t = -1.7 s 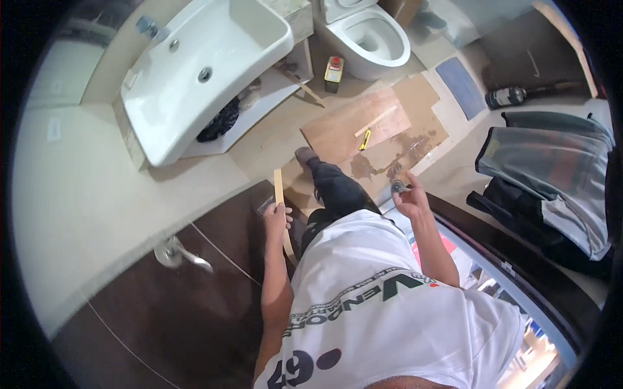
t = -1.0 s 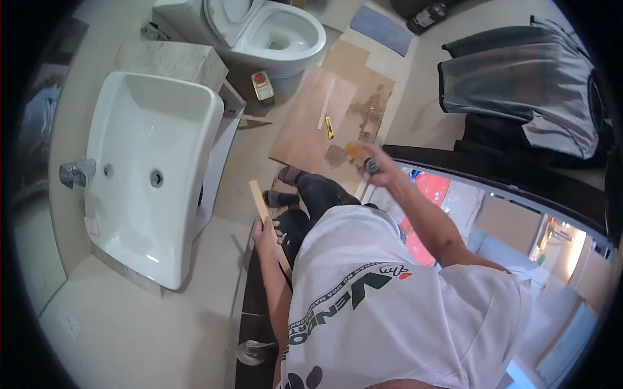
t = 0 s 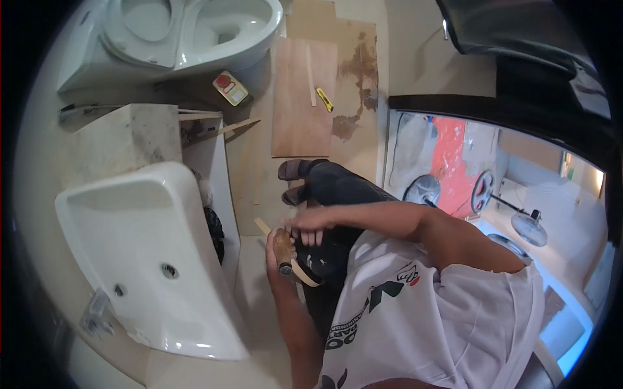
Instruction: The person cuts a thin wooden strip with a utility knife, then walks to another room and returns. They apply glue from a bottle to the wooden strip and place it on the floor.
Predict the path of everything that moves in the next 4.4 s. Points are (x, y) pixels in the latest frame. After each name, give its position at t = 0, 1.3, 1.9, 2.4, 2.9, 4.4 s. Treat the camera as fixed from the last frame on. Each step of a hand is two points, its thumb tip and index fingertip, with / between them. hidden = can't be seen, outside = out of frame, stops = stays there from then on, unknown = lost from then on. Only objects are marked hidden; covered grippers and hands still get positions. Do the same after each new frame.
long thin wooden strip: (280, 253) (241, 194) (238, 225) (244, 223) (231, 221) (249, 210)
plastic bottle of amber glue: (283, 251) (252, 212) (257, 234) (264, 228) (251, 222) (253, 180)
left hand: (272, 231)/(285, 235) (246, 193)/(249, 196) (241, 218)/(245, 220) (249, 215)/(254, 217) (235, 212)/(240, 210) (237, 217)/(237, 210)
right hand: (282, 225)/(296, 239) (304, 112)/(302, 99) (301, 108)/(300, 94) (300, 107)/(298, 94) (295, 101)/(291, 91) (244, 178)/(241, 184)

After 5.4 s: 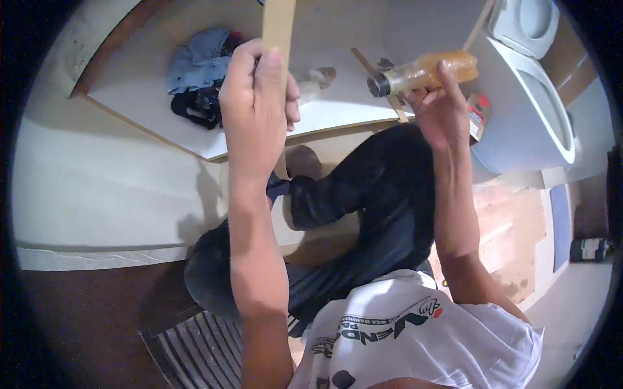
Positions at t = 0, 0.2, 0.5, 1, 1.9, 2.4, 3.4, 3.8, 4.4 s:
long thin wooden strip: (275, 68) (316, 64) (299, 153) (295, 144) (307, 147) (359, 135) (382, 195) (392, 197) (391, 197)
plastic bottle of amber glue: (426, 74) (421, 91) (432, 87) (374, 53) (361, 65) (513, 170) (464, 224) (441, 213) (442, 210)
left hand: (282, 51)/(290, 57) (327, 57)/(326, 64) (320, 131)/(327, 136) (305, 128)/(312, 125) (329, 126)/(334, 131) (360, 132)/(362, 135) (383, 196)/(384, 197) (396, 196)/(397, 198) (395, 198)/(392, 201)
right hand: (448, 67)/(431, 59) (441, 85)/(426, 78) (442, 82)/(435, 73) (355, 66)/(368, 52) (357, 55)/(356, 57) (522, 169)/(516, 161) (471, 220)/(464, 220) (449, 210)/(439, 207) (451, 208)/(445, 207)

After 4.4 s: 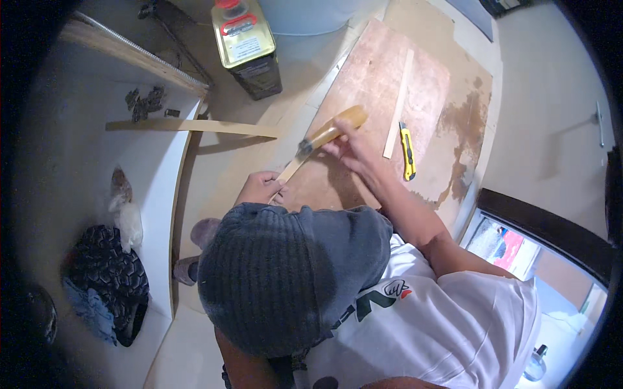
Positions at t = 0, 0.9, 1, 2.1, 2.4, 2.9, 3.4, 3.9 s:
plastic bottle of amber glue: (334, 129) (363, 112) (365, 112) (352, 120) (332, 140) (321, 153) (307, 175) (343, 131)
left hand: (283, 180)/(285, 181) (281, 189)/(281, 196) stops
right hand: (339, 119)/(333, 121) (344, 124)/(350, 111) (345, 124)/(352, 111) (336, 133)/(342, 121) (335, 156)/(328, 140) (326, 168)/(314, 152) (314, 185)/(301, 168) (337, 148)/(334, 135)

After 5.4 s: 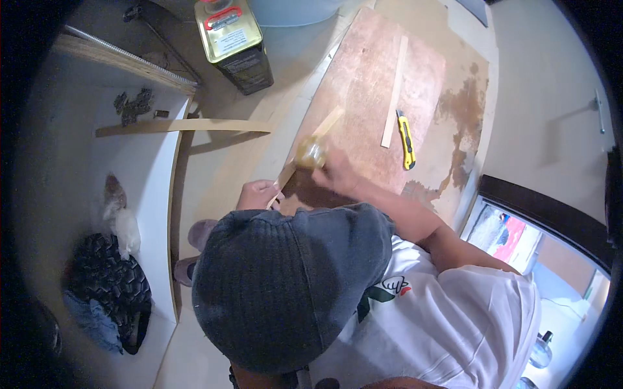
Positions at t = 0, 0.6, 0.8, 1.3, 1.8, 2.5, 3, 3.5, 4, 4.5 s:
long thin wooden strip: (284, 177) (286, 177) (283, 179) (284, 178) (284, 177) (284, 178) (283, 182) (284, 181) (281, 181) (276, 198)
plastic bottle of amber glue: (311, 153) (351, 113) (342, 116) (385, 84) (311, 150) (359, 92) (343, 104) (361, 102) (392, 94) (395, 123)
left hand: (278, 188)/(280, 192) (278, 188)/(280, 192) (279, 188)/(281, 194) (277, 192)/(280, 197) (277, 188)/(278, 191) (277, 189)/(279, 193) (277, 193)/(278, 196) (277, 192)/(279, 196) (275, 193)/(276, 196) (263, 219)/(264, 218)
right hand: (318, 166)/(308, 148) (346, 126)/(345, 109) (342, 135)/(338, 119) (366, 87)/(378, 79) (320, 162)/(309, 142) (345, 107)/(349, 91) (338, 124)/(337, 107) (345, 113)/(351, 101) (382, 94)/(388, 90) (400, 117)/(392, 116)

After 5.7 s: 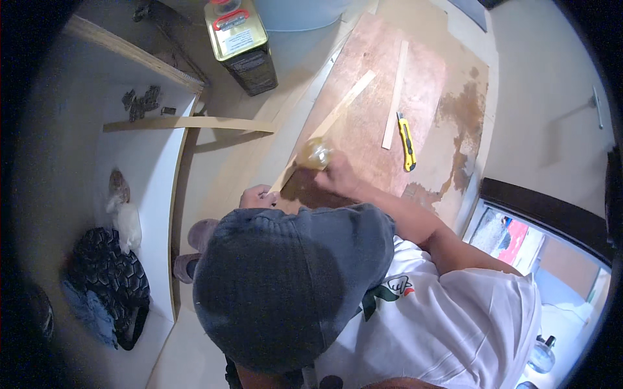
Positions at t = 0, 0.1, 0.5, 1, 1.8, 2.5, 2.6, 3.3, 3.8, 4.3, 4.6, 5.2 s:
long thin wooden strip: (281, 181) (283, 181) (281, 184) (279, 189) (278, 194) stops
plastic bottle of amber glue: (312, 155) (313, 156) (331, 129) (332, 124) (322, 141) (328, 132) (305, 162) (354, 98) (353, 100) (353, 92) (305, 154) (399, 94)
left hand: (276, 195)/(273, 194) (276, 195)/(274, 194) (274, 201)/(273, 203) (271, 203)/(270, 204) (269, 214)/(268, 214) (268, 215)/(266, 211) (268, 215)/(266, 211) (266, 213)/(266, 213) (268, 211)/(266, 209) (266, 217)/(263, 214) (254, 230)/(250, 227) (248, 231)/(249, 229)
right hand: (321, 172)/(310, 150) (320, 169)/(310, 149) (331, 145)/(326, 128) (330, 140)/(329, 123) (325, 159)/(318, 138) (326, 148)/(323, 133) (313, 175)/(303, 155) (340, 115)/(346, 99) (346, 117)/(348, 100) (348, 107)/(348, 86) (312, 168)/(306, 146) (399, 87)/(397, 86)

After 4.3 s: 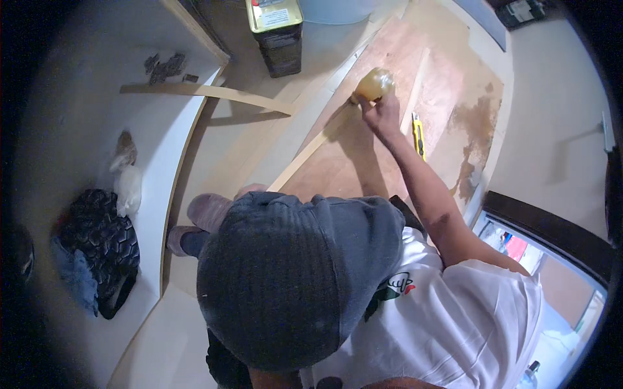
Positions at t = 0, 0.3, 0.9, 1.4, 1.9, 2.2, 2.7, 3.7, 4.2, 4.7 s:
long thin wooden strip: (283, 178) (282, 180) (283, 179) (321, 128) (315, 140) (319, 137) (314, 140) (323, 133) (319, 140) (312, 149)
plastic bottle of amber glue: (374, 87) (321, 139) (417, 94) (423, 115) (360, 102) (347, 110) (325, 136) (313, 149) (371, 82) (325, 130)
left hand: (271, 200)/(268, 196) (257, 210)/(254, 208) (253, 208)/(253, 207) (290, 158)/(288, 155) (281, 179)/(280, 180) (281, 180)/(281, 182) (279, 180)/(280, 179) (278, 186)/(278, 181) stops
right hand: (367, 101)/(370, 81) (325, 155)/(323, 131) (419, 88)/(416, 87) (421, 111)/(422, 111) (353, 116)/(350, 105) (352, 123)/(346, 104) (331, 150)/(327, 125) (321, 160)/(313, 136) (358, 90)/(369, 77) (330, 143)/(325, 122)

